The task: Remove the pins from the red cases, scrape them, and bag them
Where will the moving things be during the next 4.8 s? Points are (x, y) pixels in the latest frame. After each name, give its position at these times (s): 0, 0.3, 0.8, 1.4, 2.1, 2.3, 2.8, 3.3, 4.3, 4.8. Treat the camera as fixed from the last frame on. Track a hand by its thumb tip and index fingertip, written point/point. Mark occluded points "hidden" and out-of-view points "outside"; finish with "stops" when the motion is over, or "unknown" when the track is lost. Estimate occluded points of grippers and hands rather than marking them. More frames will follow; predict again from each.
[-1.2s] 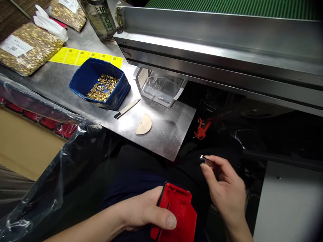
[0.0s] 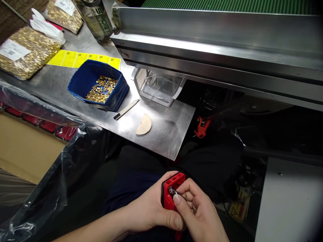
red case with black trim: (173, 198) (173, 199) (171, 199) (173, 205) (158, 187) (153, 187) (133, 164) (147, 171) (170, 171) (170, 172)
small metal clippers: (173, 192) (173, 193) (173, 192) (184, 189) (179, 141) (168, 132) stops
left hand: (188, 234)/(184, 182) (189, 235)/(185, 182) (185, 231)/(185, 184) (181, 233)/(184, 185) (169, 187)/(164, 159) (160, 173)/(162, 163) (124, 144)/(136, 146) (135, 149)/(147, 150) (170, 170)/(176, 159) (170, 175)/(177, 162)
right hand: (172, 192)/(177, 202) (171, 193)/(176, 203) (171, 194)/(175, 201) (180, 191)/(183, 197) (174, 139)/(176, 140) (162, 132)/(167, 129) (136, 188)/(138, 178) (153, 181)/(152, 190) (174, 176)/(172, 184) (175, 179)/(173, 187)

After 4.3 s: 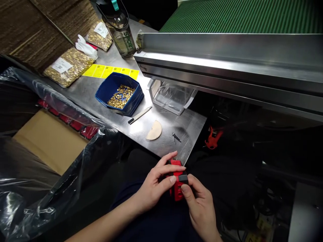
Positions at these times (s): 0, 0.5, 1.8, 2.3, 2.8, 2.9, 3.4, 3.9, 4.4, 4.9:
red case with black trim: (178, 179) (177, 180) (177, 186) (174, 190) (175, 190) (176, 187) (180, 181) (179, 182) (175, 185) (175, 185)
left hand: (177, 178)/(184, 168) (178, 183)/(185, 171) (178, 204)/(184, 175) (178, 195)/(181, 175) (173, 171)/(183, 177) (173, 171)/(183, 172) (184, 189)/(184, 164) (182, 196)/(180, 164) (177, 182)/(181, 167) (176, 177)/(179, 166)
right hand: (181, 186)/(179, 194) (181, 188)/(179, 197) (177, 185)/(175, 195) (177, 202)/(171, 196) (176, 200)/(170, 197) (181, 192)/(172, 185) (194, 178)/(189, 174) (182, 190)/(175, 176) (177, 198)/(169, 193) (175, 195)/(169, 190)

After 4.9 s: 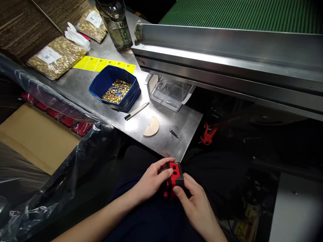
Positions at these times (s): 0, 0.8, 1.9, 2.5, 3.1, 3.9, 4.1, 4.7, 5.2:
red case with black trim: (173, 178) (177, 175) (170, 179) (141, 158) (135, 161) (153, 178) stops
half-round wooden scraper: (151, 126) (151, 126) (151, 126) (151, 126) (151, 125) (158, 178) (161, 185) (161, 183) (161, 185)
left hand: (174, 171)/(177, 161) (171, 168)/(176, 155) (140, 173)/(162, 145) (147, 169)/(141, 139) (141, 168)/(136, 143) (157, 154)/(165, 164) (156, 154)/(164, 164) (155, 154)/(163, 166) (158, 155)/(163, 167)
right hand: (173, 187)/(167, 184) (186, 166)/(178, 168) (176, 162)/(167, 163) (167, 151)/(166, 158) (152, 130)/(155, 127) (161, 183)/(165, 185) (163, 185)/(165, 187) stops

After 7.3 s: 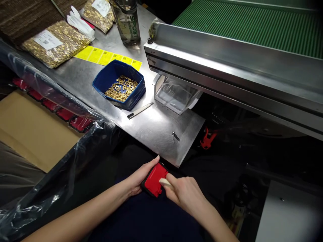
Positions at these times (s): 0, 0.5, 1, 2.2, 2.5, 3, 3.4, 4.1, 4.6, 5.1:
red case with black trim: (155, 179) (154, 177) (155, 177) (157, 178) (156, 178) (142, 169) (139, 176) (126, 187) (134, 179) (157, 160)
half-round wooden scraper: (166, 182) (166, 174) (161, 177) (161, 183) (162, 184) (150, 121) stops
orange air blow gun: (207, 139) (207, 139) (207, 139) (207, 139) (207, 139) (207, 139) (203, 142) (158, 186) (181, 174) (207, 148)
left hand: (160, 155)/(165, 168) (159, 155)/(163, 169) (159, 155)/(164, 169) (160, 155)/(163, 169) (159, 154)/(164, 167) (137, 154)/(146, 152) (130, 157)/(146, 155) (131, 188)/(135, 162) (137, 177)/(142, 150) (156, 147)/(159, 147)
right hand: (166, 184)/(168, 185) (166, 181)/(169, 183) (166, 182)/(169, 184) (165, 183)/(168, 185) (165, 181)/(166, 184) (185, 130)/(184, 129) (210, 138)/(203, 133) (171, 189)/(172, 189) (191, 179)/(192, 180) (213, 149)/(206, 138)

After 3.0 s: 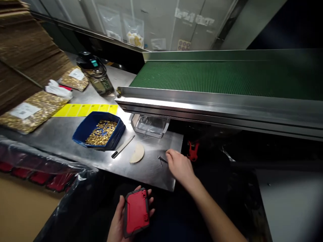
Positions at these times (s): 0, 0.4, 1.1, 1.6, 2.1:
red case with black trim: (137, 211) (133, 221) (121, 239) (127, 226) (147, 195)
orange air blow gun: (193, 151) (192, 158) (158, 226) (174, 201) (194, 164)
left hand: (130, 196)/(140, 189) (122, 203)/(140, 194) (127, 240)/(129, 207) (132, 223)/(134, 189) (145, 181)/(150, 179)
right hand: (170, 154)/(169, 153) (196, 152)/(189, 149) (172, 223)/(173, 222) (185, 202)/(186, 204) (200, 162)/(191, 154)

